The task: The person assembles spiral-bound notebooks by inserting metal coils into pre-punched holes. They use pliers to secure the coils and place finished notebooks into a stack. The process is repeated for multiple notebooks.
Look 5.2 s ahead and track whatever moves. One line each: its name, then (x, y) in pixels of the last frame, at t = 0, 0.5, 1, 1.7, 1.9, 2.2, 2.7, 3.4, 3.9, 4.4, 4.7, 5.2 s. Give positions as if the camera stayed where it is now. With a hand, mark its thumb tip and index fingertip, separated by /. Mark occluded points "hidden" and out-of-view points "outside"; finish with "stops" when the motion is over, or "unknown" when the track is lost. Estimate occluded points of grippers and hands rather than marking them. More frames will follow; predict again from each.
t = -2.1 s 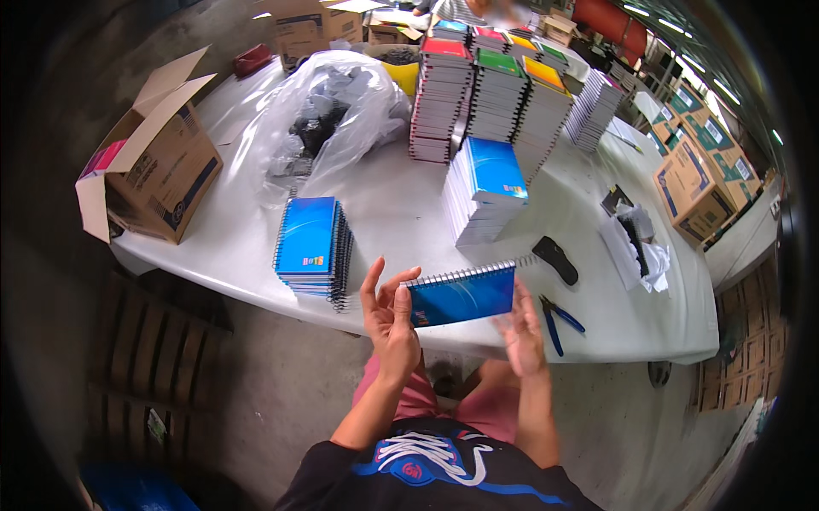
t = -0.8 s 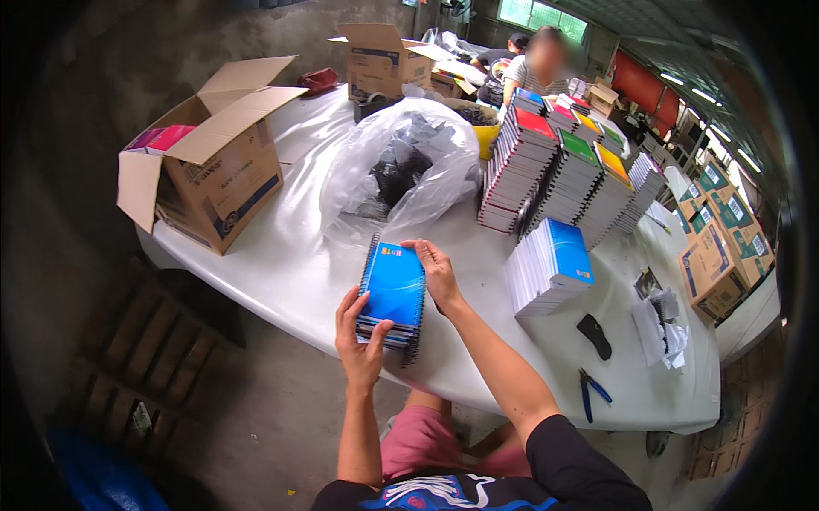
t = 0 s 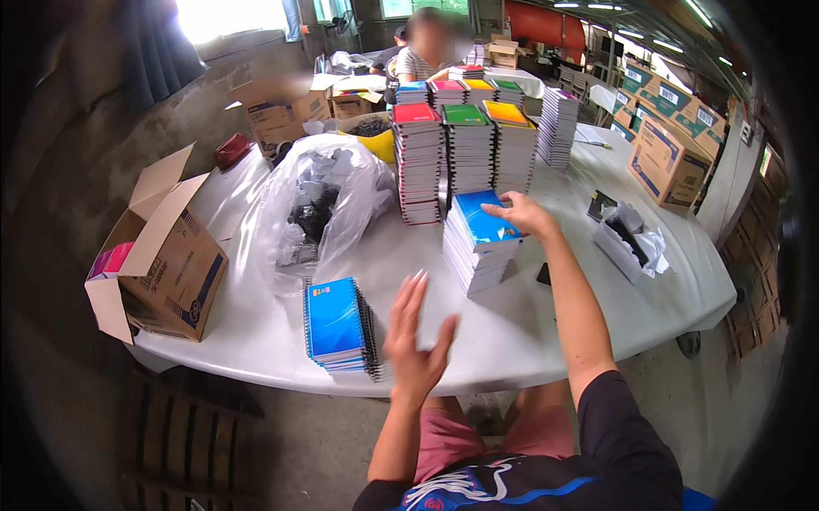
blue notebook: (486, 217) (485, 212) (498, 202) (465, 362) (463, 358) (457, 367) (463, 364) (470, 360) stops
paper-lined box of black coils: (630, 243) (630, 243) (630, 243) (614, 242) (614, 243) (608, 247) (644, 248) (644, 251) stops
bunch of black spiral coils: hidden hidden hidden hidden hidden hidden hidden hidden (627, 256) (604, 269) stops
left hand: (450, 317)/(418, 281) (501, 258)/(473, 232) (478, 223)/(447, 202) (454, 362)/(465, 354) (463, 368)/(465, 348) (456, 365)/(448, 341) (477, 354)/(460, 336) (496, 359)/(470, 353) (499, 360)/(479, 352) stops
right hand: (483, 209)/(505, 199) (493, 221)/(505, 203) (491, 214)/(507, 192) (640, 247)/(634, 257) (636, 249)/(632, 250) (632, 256)/(634, 258) (632, 276)/(642, 255) (612, 278)/(627, 250) (625, 256)/(634, 240) (607, 250)/(624, 235) (564, 261)/(578, 245) (614, 256)/(611, 244)

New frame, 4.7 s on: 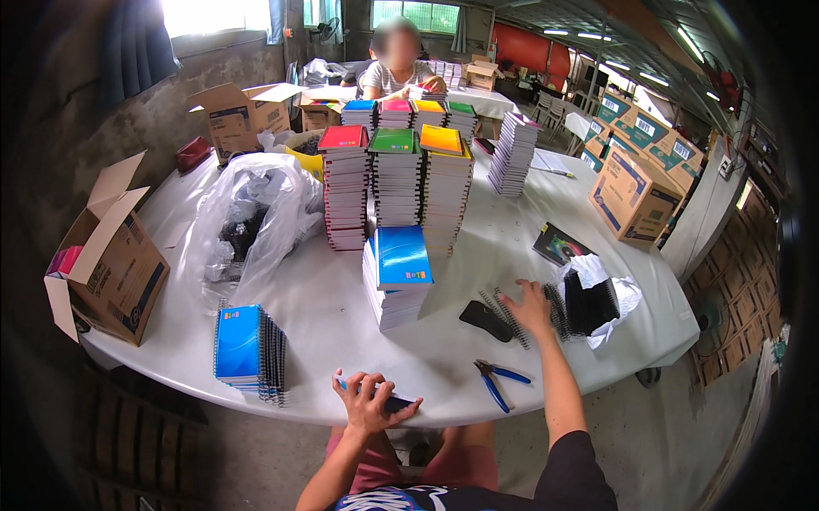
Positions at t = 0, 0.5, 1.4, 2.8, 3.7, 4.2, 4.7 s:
blue notebook: (386, 400) (384, 401) (382, 393) (388, 390) (368, 393) stops
black rubber pad: (486, 321) (486, 321) (486, 321) (486, 321) (419, 418) (404, 415) (411, 419)
black spiral coil: hidden hidden (439, 396) (470, 408) (447, 423) (433, 430) (436, 422)
left hand: (414, 398)/(390, 391) (415, 400)/(390, 392) (414, 392)/(392, 380) (405, 387)/(386, 384) (399, 401)/(371, 378) (398, 400)/(369, 378) (388, 392)/(368, 367)
right hand: (501, 300)/(519, 283) (559, 297)/(557, 284) (426, 396)/(420, 384) (410, 390)/(419, 390) (428, 421)/(400, 406) (411, 414)/(393, 401) (410, 414)/(397, 407)

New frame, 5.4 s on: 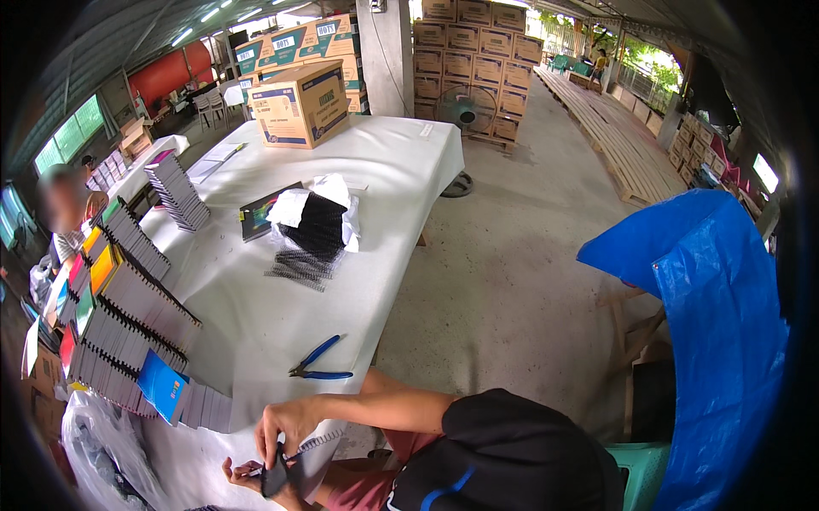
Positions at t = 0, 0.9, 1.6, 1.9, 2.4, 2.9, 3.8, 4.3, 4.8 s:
blue notebook: (278, 466) (281, 451) (274, 444) (257, 446) (245, 450) (245, 455) outside stops
blue notebook: (161, 386) (161, 386) (161, 386) (161, 386) (161, 386) (161, 386) (161, 386) (148, 386) (172, 359)
blue-handled pliers: (316, 363) (316, 363) (318, 355) (283, 440) (281, 463) (288, 431) (316, 365) stops
black rubber pad: (274, 471) (239, 414) (253, 372) stops
black spiral coil: (302, 450) (276, 446) (262, 427) (248, 441) (238, 451) (233, 455) outside outside outside
left hand: (292, 459)/(239, 465) (256, 464)/(242, 465) (260, 466)/(253, 465) (260, 453)/(224, 467) (261, 458)/(223, 480) (247, 465)/(220, 491) outside outside outside
right hand: (292, 457)/(267, 468) (261, 404)/(242, 408) (322, 372)/(308, 353) (293, 455)/(268, 441) (291, 472)/(267, 458) (296, 440)/(281, 423) outside/(157, 505) (140, 400)/(124, 380) (182, 361)/(188, 347)

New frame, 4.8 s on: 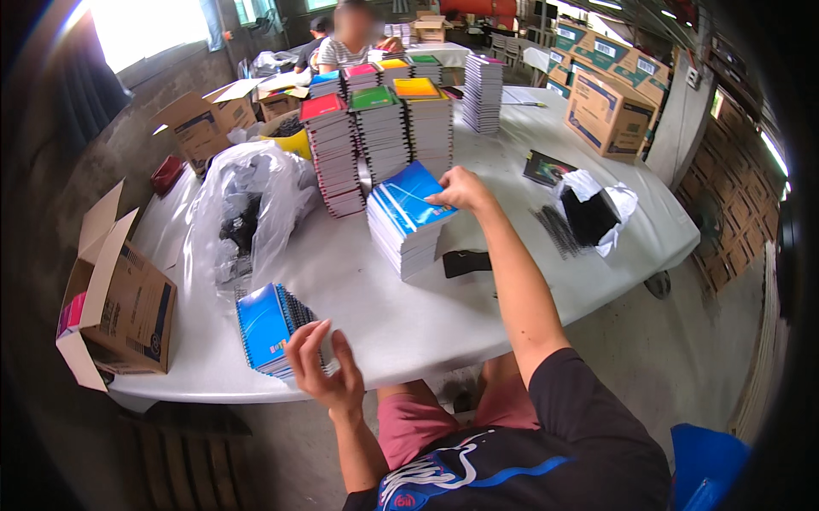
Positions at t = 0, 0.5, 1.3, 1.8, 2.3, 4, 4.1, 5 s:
blue notebook: (416, 195) (404, 287) (430, 325) (426, 332) (429, 332) (438, 330) stops
black rubber pad: (466, 263) (466, 263) (466, 263) (466, 263) (466, 263) (466, 263) (466, 263) (503, 323)
black spiral coil: hidden hidden (547, 218) (459, 325) (460, 326) (478, 323) (487, 322) (503, 334)
left hand: (334, 332)/(324, 322) (381, 295)/(378, 292) (451, 319)/(421, 315) (451, 329)/(416, 318) (451, 328)/(422, 318) (469, 332)/(433, 320) (469, 333)/(433, 319) (468, 335)/(433, 328)
right hand: (427, 204)/(439, 200) (444, 327)/(438, 285) (551, 215)/(549, 202) (462, 326)/(454, 321) (460, 330)/(452, 322) (469, 311)/(466, 314) (471, 305)/(465, 305) (483, 319)/(475, 317)

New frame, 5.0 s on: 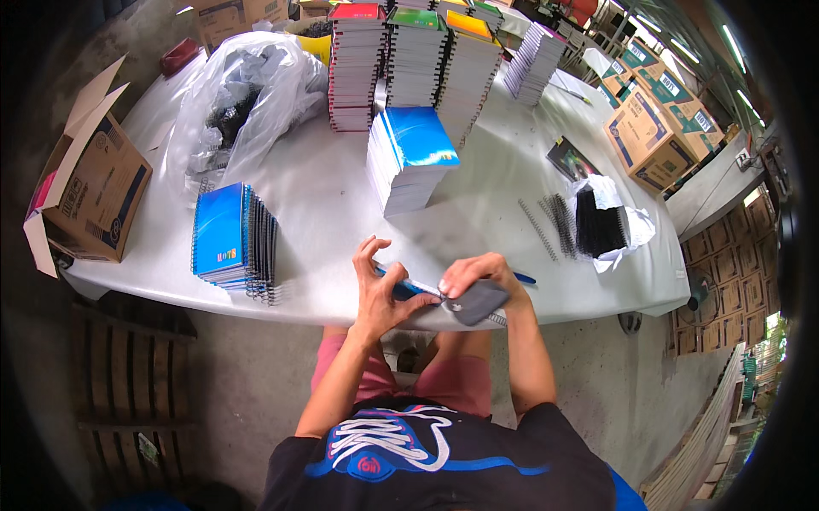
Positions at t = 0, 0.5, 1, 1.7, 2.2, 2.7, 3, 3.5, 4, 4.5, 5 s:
blue notebook: (408, 286) (407, 288) (409, 284) (414, 286) (417, 283) (417, 283) (421, 280) (415, 260) (410, 244) (391, 252) (260, 226)
blue-handled pliers: (522, 278) (522, 278) (522, 278) (522, 278) (522, 278) (522, 278) (499, 276) (475, 296) (437, 306) (494, 281) (508, 285)
black rubber pad: (476, 301) (455, 291) (447, 279) (430, 279) (423, 263) (405, 259) (460, 220) stops
black spiral coil: (472, 312) (472, 317) (456, 305) (444, 299) (433, 287) (419, 282) (428, 266) (415, 255) (418, 241) (388, 232) (230, 224)
left hand: (434, 299)/(400, 280) (434, 299)/(401, 279) (432, 297)/(405, 274) (429, 294)/(393, 259) (425, 293)/(378, 252) (424, 291)/(376, 248) (392, 262)/(381, 249) (401, 265)/(389, 269) (400, 269)/(393, 268) (350, 255)/(334, 243) (246, 276)/(224, 268)
right hand: (457, 288)/(448, 283) (450, 288)/(444, 280) (452, 286)/(434, 271) (446, 281)/(427, 272) (439, 271)/(419, 259) (430, 260)/(411, 247) (492, 278)/(504, 248) (465, 307)/(472, 276) (432, 313)/(424, 288) (480, 285)/(494, 263) (311, 188)/(319, 155)

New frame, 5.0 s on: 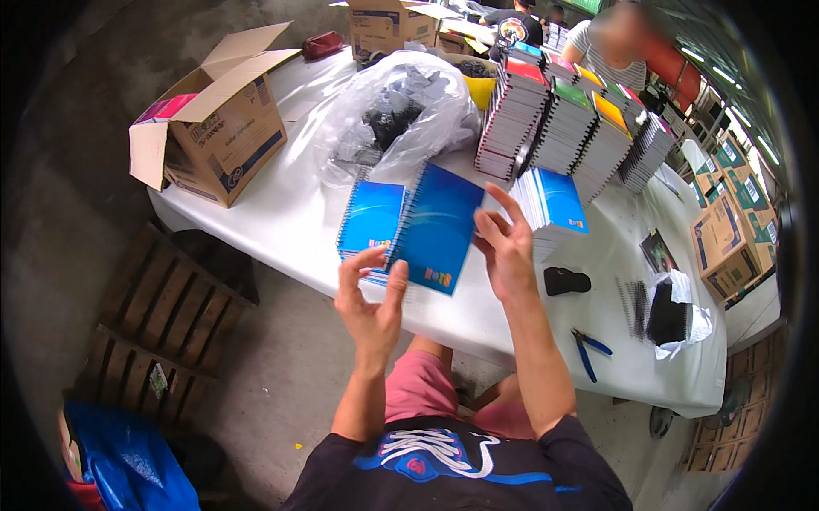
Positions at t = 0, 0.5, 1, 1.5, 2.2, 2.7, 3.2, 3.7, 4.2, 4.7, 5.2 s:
blue notebook: (435, 229) (381, 194) (375, 216) stops
blue notebook: (562, 201) (562, 201) (562, 201) (562, 206) (579, 191) (502, 296) (489, 305) stops
black spiral coil: (406, 217) (373, 212) (351, 209) stops
black spiral coil: (623, 307) (623, 307) (623, 307) (623, 307) (623, 307) (620, 297) (604, 287) (549, 315) (543, 320) (526, 316) (528, 324)
left hand: (404, 266)/(382, 252) (335, 251)/(322, 233) (337, 240)/(341, 219) (360, 250)/(331, 233) (563, 233)/(549, 194) (492, 294)/(505, 294) (516, 318)/(501, 297) (519, 316)/(508, 296) (521, 319)/(507, 298) (503, 314)/(505, 295) (509, 320)/(498, 297)
right hand: (478, 213)/(485, 188) (347, 202)/(322, 201) (392, 181)/(383, 179) (568, 206)/(582, 208) (578, 194)/(596, 196) (612, 292)/(623, 284) (600, 293)/(600, 279) (540, 317)/(539, 304) (534, 325)/(528, 311) (522, 314)/(523, 314) (531, 313)/(524, 314)

